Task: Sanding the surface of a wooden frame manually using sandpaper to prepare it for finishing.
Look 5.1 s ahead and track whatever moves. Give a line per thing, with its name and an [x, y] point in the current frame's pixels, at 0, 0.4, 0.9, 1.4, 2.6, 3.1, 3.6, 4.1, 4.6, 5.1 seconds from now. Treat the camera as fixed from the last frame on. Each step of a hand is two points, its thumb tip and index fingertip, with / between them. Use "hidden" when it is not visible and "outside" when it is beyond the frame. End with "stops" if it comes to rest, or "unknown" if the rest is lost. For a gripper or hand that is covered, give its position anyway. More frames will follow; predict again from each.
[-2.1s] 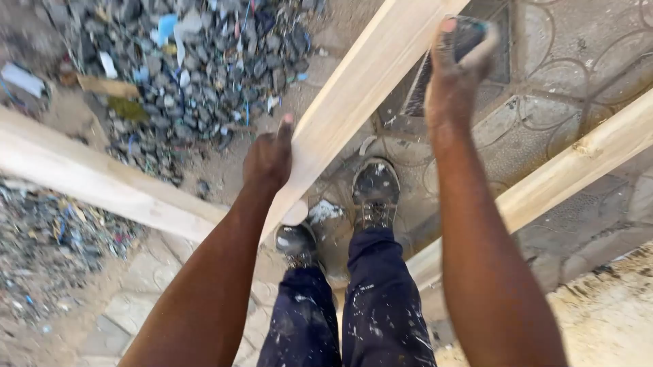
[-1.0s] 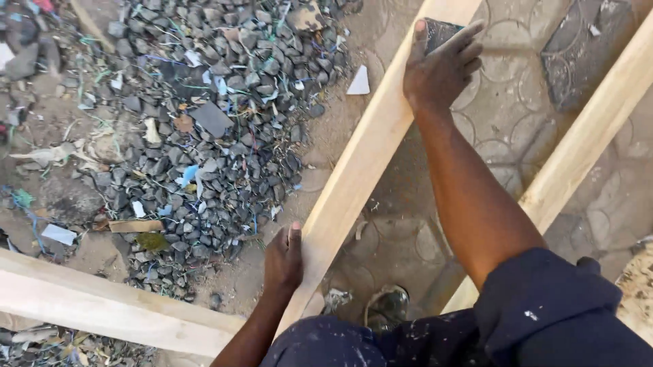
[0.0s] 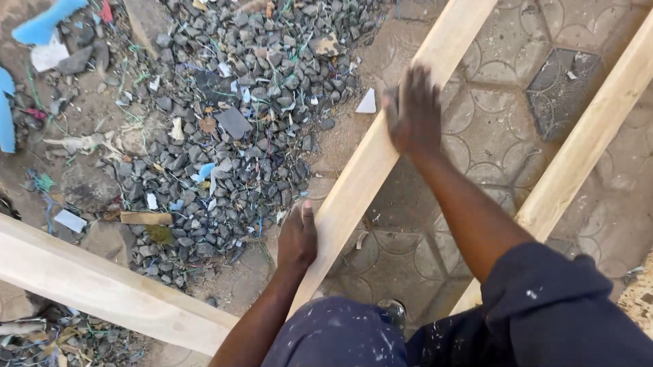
dark sanding block: [406, 104] [390, 131] [411, 106] [376, 126] [394, 129] [388, 158] [393, 152] [394, 147] [408, 144] [425, 141]
left hand: [307, 202]/[307, 210] [300, 210]/[306, 207] [285, 194]/[298, 183] [269, 199]/[277, 183] [308, 180]/[316, 182] [349, 145]/[334, 145] [381, 121]/[355, 139] [383, 119]/[363, 155] [382, 123]/[360, 158] [388, 121]/[363, 147]
right hand: [385, 99]/[408, 68] [375, 123]/[388, 95] [396, 93]/[424, 69] [367, 123]/[360, 115] [384, 115]/[403, 90] [379, 138]/[406, 122] [386, 138]/[419, 134] [389, 130]/[414, 134] [404, 124]/[389, 136] [469, 95]/[416, 100]

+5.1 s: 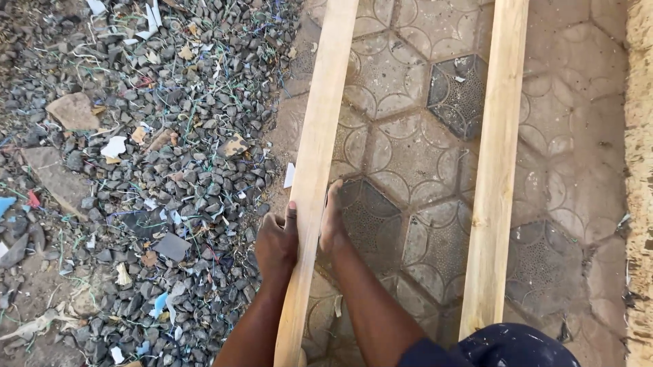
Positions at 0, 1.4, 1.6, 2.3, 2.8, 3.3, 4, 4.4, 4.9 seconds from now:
dark sanding block: [326, 212] [322, 222] [306, 330] [314, 280] [318, 286] [323, 266] [313, 335] [309, 344] [318, 312]
left hand: [293, 204]/[287, 230] [299, 211]/[287, 209] [301, 222]/[273, 211] [289, 238]/[284, 238] [293, 234]/[288, 243] [289, 237]/[284, 248] [302, 252]/[274, 238] [314, 254]/[271, 230] [301, 278]/[272, 254]
right hand: [335, 167]/[311, 175] [324, 230]/[330, 223] [316, 290]/[280, 297] [321, 254]/[295, 248] [323, 247]/[294, 248] [324, 243]/[297, 242] [300, 299]/[288, 298] [310, 292]/[273, 312] [329, 268]/[293, 277]

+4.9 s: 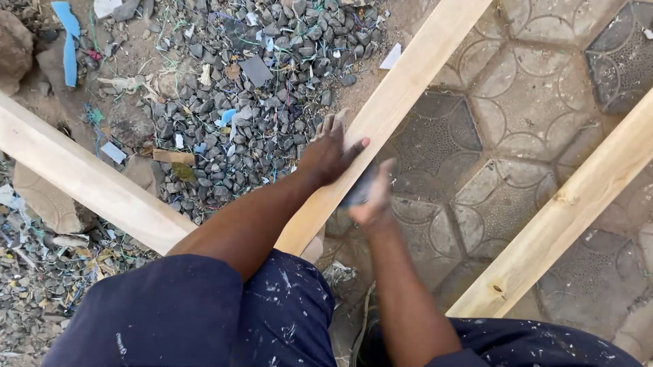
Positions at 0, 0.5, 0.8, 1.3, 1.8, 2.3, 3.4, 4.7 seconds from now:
dark sanding block: [359, 188] [388, 149] [381, 143] [385, 98] [408, 86] [433, 49] [426, 64] [387, 132]
left hand: [366, 142]/[346, 111] [362, 134]/[348, 117] [351, 102]/[347, 113] [365, 109]/[347, 137] [372, 120]/[357, 129] [371, 105]/[360, 120] [375, 97]/[357, 123] [373, 137]/[379, 110]
right hand: [392, 151]/[351, 146] [420, 122]/[386, 110] [379, 128]/[402, 134] [371, 102]/[388, 69] [394, 93]/[402, 68] [415, 64]/[458, 19] [414, 72]/[435, 51] [375, 139]/[387, 113]

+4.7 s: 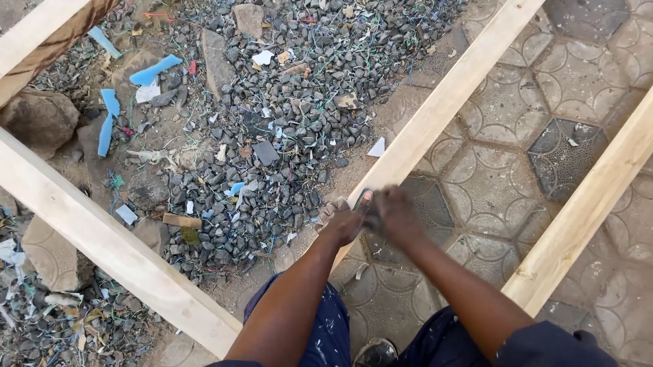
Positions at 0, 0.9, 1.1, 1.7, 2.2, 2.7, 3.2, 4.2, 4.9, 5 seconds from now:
dark sanding block: [374, 214] [406, 184] [375, 214] [409, 171] [384, 208] [381, 212] [414, 205] [519, 253] [450, 192] [443, 192]
left hand: [363, 219]/[368, 197] [363, 187]/[348, 207] [364, 185]/[352, 204] [360, 192]/[343, 202] [348, 212]/[346, 211] [375, 204]/[350, 202] [365, 209]/[338, 202] [377, 196]/[378, 163] [407, 159]/[377, 166] [407, 161]/[381, 167]
right hand: [364, 220]/[375, 199] [396, 175]/[434, 172] [371, 200]/[402, 207] [404, 153]/[417, 166] [365, 216]/[378, 210] [371, 210]/[382, 204] [408, 216]/[412, 211] [522, 246]/[484, 249] [440, 190]/[445, 184] [442, 171]/[447, 184]

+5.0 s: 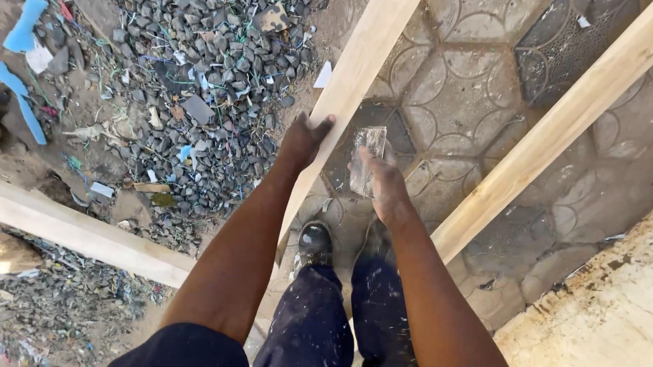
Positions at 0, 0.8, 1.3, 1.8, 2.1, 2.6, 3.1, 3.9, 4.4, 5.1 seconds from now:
dark sanding block: [367, 160] [366, 109] [337, 153] [342, 147] [324, 170] [363, 100] [358, 110] [359, 118] [378, 79] [383, 92]
left hand: [333, 120]/[315, 119] [337, 97]/[316, 115] [339, 95]/[309, 93] [341, 99]/[308, 94] [342, 95]/[318, 101] [331, 99]/[309, 103] [324, 108]/[312, 103] [331, 91]/[322, 100] [326, 94]/[318, 97] [314, 119]/[309, 123]
right hand: [359, 146]/[380, 139] [384, 53]/[382, 53] [363, 107]/[330, 105] [376, 115]/[321, 108] [348, 141]/[313, 140] [371, 73]/[371, 76] [380, 77]/[369, 67] [380, 100]/[338, 99] [392, 45]/[389, 43] [367, 98]/[401, 83]

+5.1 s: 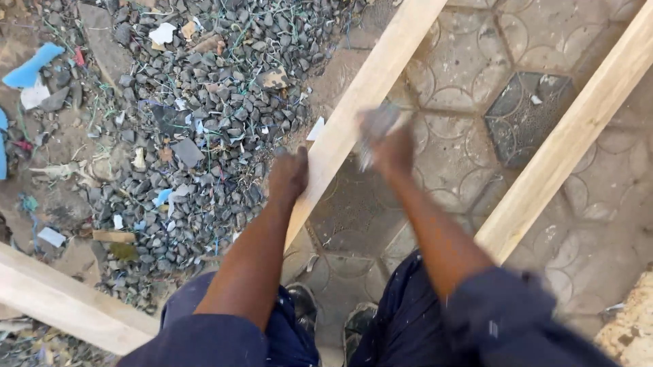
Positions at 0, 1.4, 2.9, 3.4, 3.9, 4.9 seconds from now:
left hand: [307, 161]/[302, 167] [301, 145]/[301, 163] [356, 119]/[355, 121] [347, 121]/[352, 119] [350, 125]/[347, 123] [336, 112]/[336, 94]

